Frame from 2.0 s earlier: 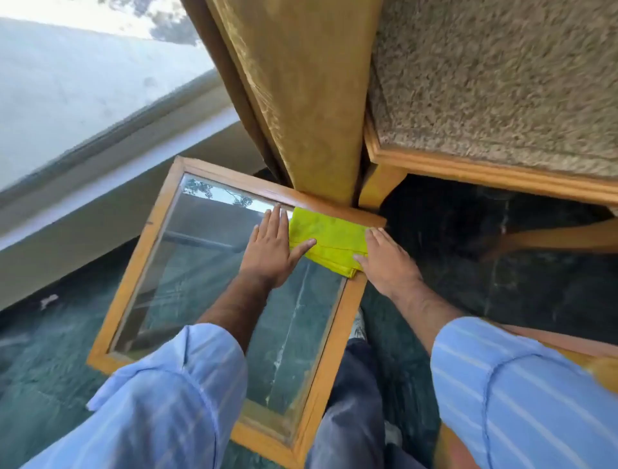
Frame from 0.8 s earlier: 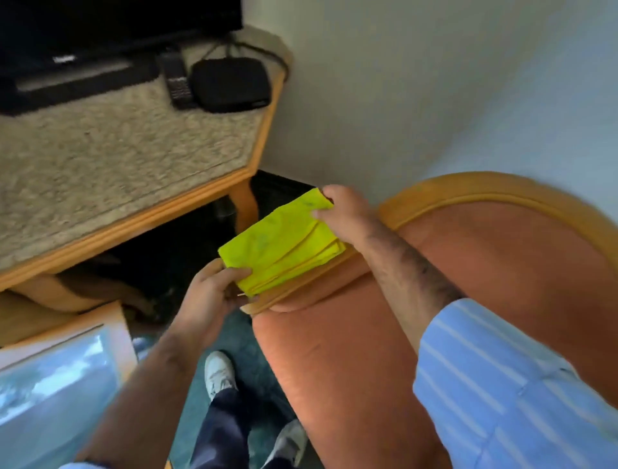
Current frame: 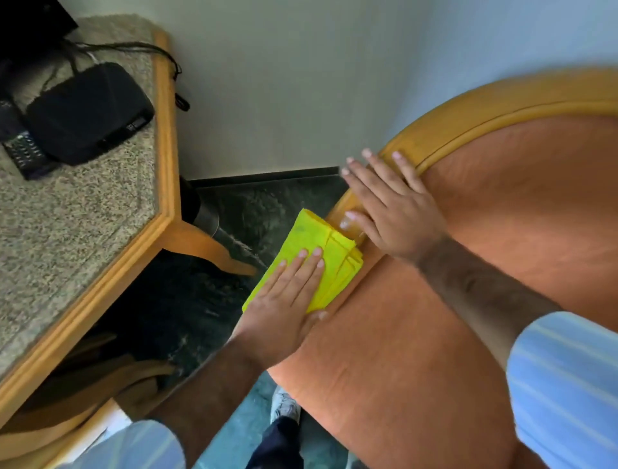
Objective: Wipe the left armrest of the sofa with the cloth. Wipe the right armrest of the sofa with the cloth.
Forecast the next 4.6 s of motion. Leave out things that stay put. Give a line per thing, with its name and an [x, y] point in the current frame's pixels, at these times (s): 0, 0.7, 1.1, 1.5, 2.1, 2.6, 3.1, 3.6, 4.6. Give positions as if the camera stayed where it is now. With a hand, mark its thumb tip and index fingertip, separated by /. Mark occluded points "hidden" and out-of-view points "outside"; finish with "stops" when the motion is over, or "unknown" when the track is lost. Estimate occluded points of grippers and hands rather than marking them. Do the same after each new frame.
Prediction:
folded yellow-green cloth: [304, 268] [298, 273] [304, 260] [280, 298] [280, 309] [264, 319] [312, 252] [309, 260] outside
left hand: [324, 307]/[315, 261] [305, 325]/[301, 289] [312, 293]/[310, 264] [290, 323]/[297, 293] [291, 337]/[301, 302] [277, 354]/[280, 317] [334, 294]/[325, 249] [278, 274]/[269, 278] outside
right hand: [350, 206]/[353, 164] [355, 202]/[353, 170] [354, 202]/[351, 170] [354, 201]/[350, 170] [355, 200]/[353, 170] [354, 201]/[351, 170] [354, 199]/[350, 173] [331, 243]/[339, 249] outside

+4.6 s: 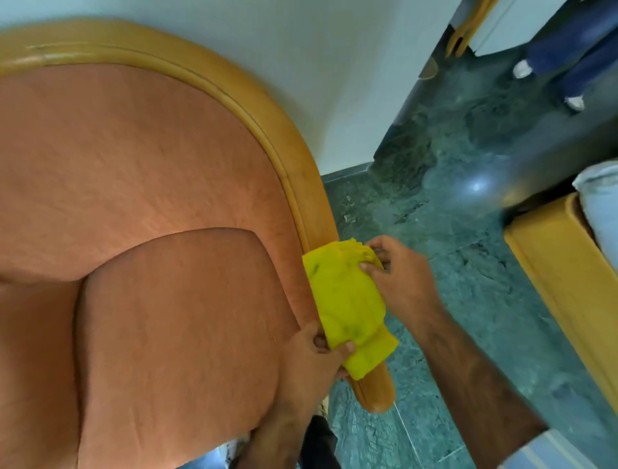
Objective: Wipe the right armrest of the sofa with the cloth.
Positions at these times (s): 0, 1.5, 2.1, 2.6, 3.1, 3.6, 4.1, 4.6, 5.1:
folded yellow-green cloth: [349, 305] [342, 280] [341, 261] [346, 279] [345, 298] [361, 330] [358, 322] [355, 311] [339, 258]
left hand: [350, 344]/[341, 335] [330, 217]/[332, 176] [330, 217]/[332, 175] stops
right hand: [358, 266]/[360, 253] [321, 312]/[335, 280] [312, 289]/[329, 258] [317, 303]/[335, 273] [311, 318]/[329, 284] [343, 360]/[355, 324] [330, 345]/[344, 312] [331, 340]/[345, 305] [316, 293]/[336, 260]

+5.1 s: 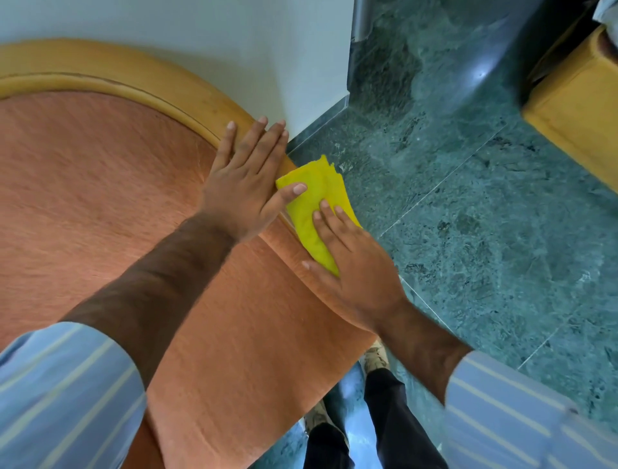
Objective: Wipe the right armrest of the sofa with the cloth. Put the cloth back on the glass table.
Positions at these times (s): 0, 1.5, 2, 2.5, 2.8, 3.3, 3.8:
folded yellow-green cloth: [325, 219] [358, 267] [317, 251] [3, 451] outside outside outside
left hand: [298, 180]/[280, 132] [316, 235]/[291, 240] [250, 258]/[236, 250] outside outside outside outside
right hand: [314, 266]/[324, 222] [383, 289]/[398, 271] [353, 264]/[359, 252] [35, 409]/[39, 377] outside outside outside

